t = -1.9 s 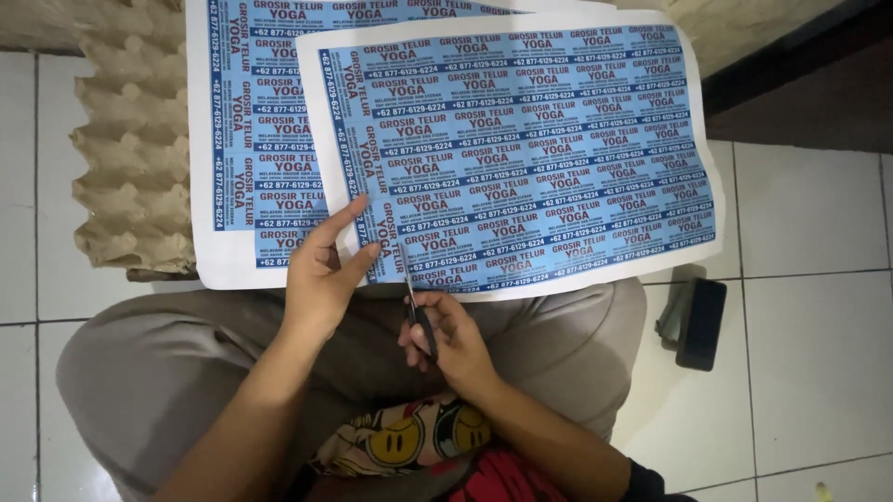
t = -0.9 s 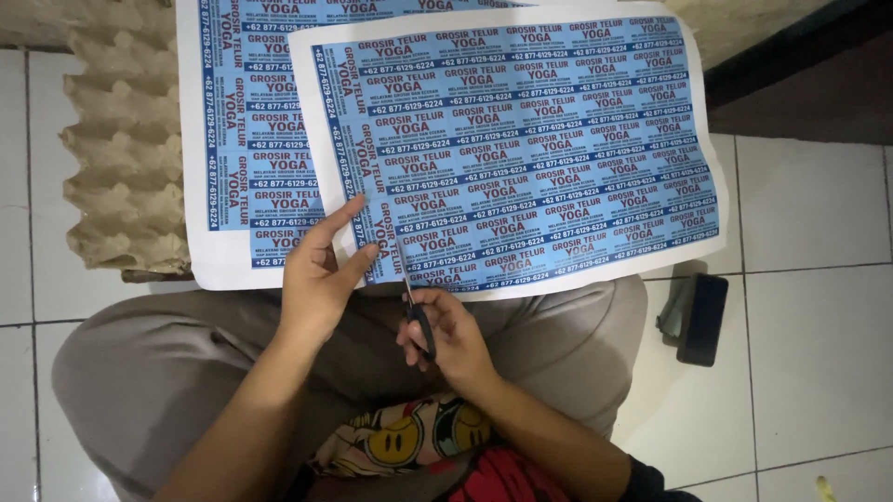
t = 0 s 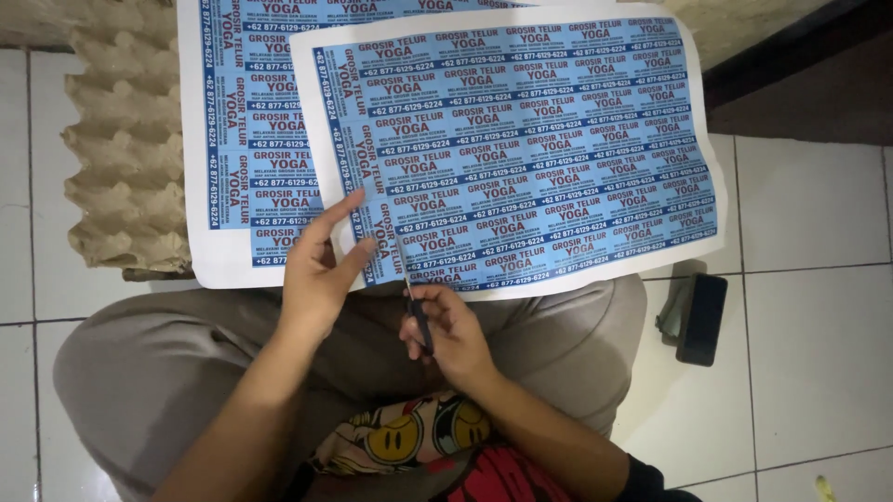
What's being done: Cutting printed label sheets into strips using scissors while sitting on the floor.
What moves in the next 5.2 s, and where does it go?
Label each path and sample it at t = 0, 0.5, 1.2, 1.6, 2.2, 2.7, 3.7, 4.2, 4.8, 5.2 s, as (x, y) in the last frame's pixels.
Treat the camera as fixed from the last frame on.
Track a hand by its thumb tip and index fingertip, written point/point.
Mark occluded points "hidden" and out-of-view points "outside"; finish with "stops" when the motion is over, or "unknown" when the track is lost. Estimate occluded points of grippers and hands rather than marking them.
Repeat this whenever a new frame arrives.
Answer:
black-handled scissors: (414, 301) (415, 301) (416, 297) (417, 297) (416, 291) (416, 290) (414, 282) stops
right hand: (406, 321)/(410, 298) (409, 322)/(413, 293) (409, 318)/(414, 293) (407, 317)/(413, 292) (408, 309)/(415, 285) (407, 310)/(414, 288) (408, 298)/(413, 279) (405, 297)/(410, 279) stops

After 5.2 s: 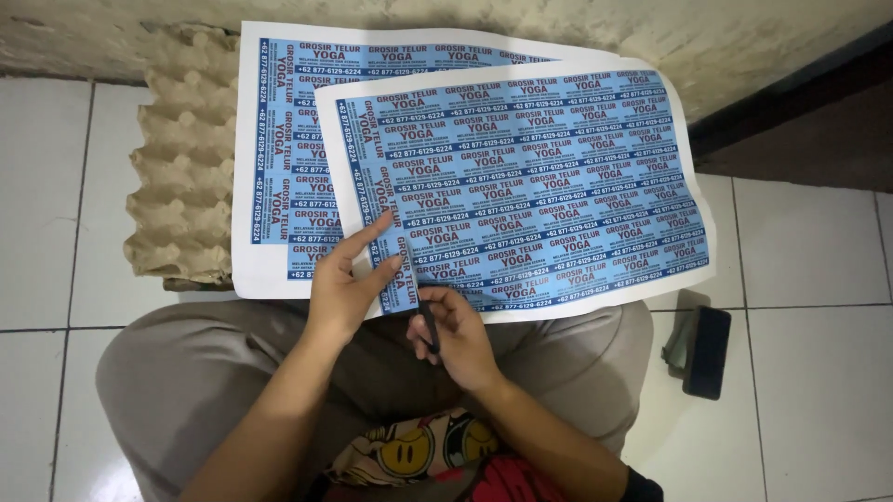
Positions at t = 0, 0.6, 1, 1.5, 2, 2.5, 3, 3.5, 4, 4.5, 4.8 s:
black-handled scissors: (423, 303) (423, 298) (424, 297) (424, 295) (423, 294) (423, 293) (422, 293) (423, 320) (491, 306) (463, 220) (465, 225)
left hand: (402, 261)/(389, 219) (403, 261)/(392, 219) (396, 253)/(383, 211) (393, 247)/(381, 207) stops
right hand: (413, 320)/(415, 301) (415, 312)/(416, 295) (414, 311)/(417, 294) (412, 311)/(418, 293) (411, 310)/(416, 291) (411, 309)/(415, 291) (411, 309)/(415, 291) (419, 340)/(414, 319) (511, 339)/(491, 303) (469, 233)/(466, 224) (470, 233)/(465, 225)

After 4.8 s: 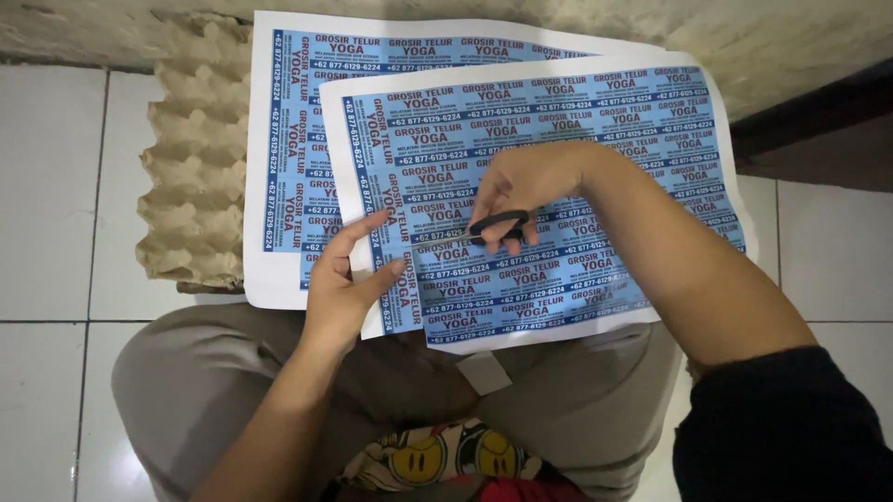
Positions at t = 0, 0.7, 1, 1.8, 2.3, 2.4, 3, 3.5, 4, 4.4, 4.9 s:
black-handled scissors: (474, 234) (483, 240) (465, 324) (428, 309) (427, 306) (427, 306) (427, 305) (427, 304) (427, 304) (428, 304) (469, 354)
right hand: (480, 242)/(474, 235) (490, 254)/(479, 247) (469, 340)/(467, 326) (426, 322)/(424, 312) (421, 321)/(421, 306) (421, 320)/(422, 305) (418, 318)/(419, 303) (418, 318)/(419, 303) (417, 317)/(420, 303) (419, 321)/(425, 303) (482, 360)/(464, 343)

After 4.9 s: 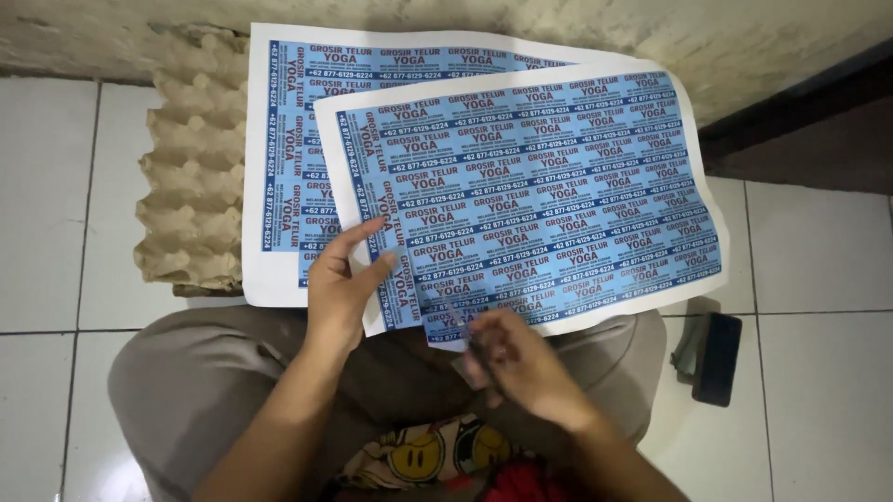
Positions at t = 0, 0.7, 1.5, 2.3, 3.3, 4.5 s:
black-handled scissors: (472, 346) (474, 233) (462, 236) stops
right hand: (484, 351)/(467, 335) (486, 242)/(477, 230) (474, 242)/(464, 233) (473, 246)/(461, 236) (472, 247)/(461, 233) (468, 252)/(455, 236)

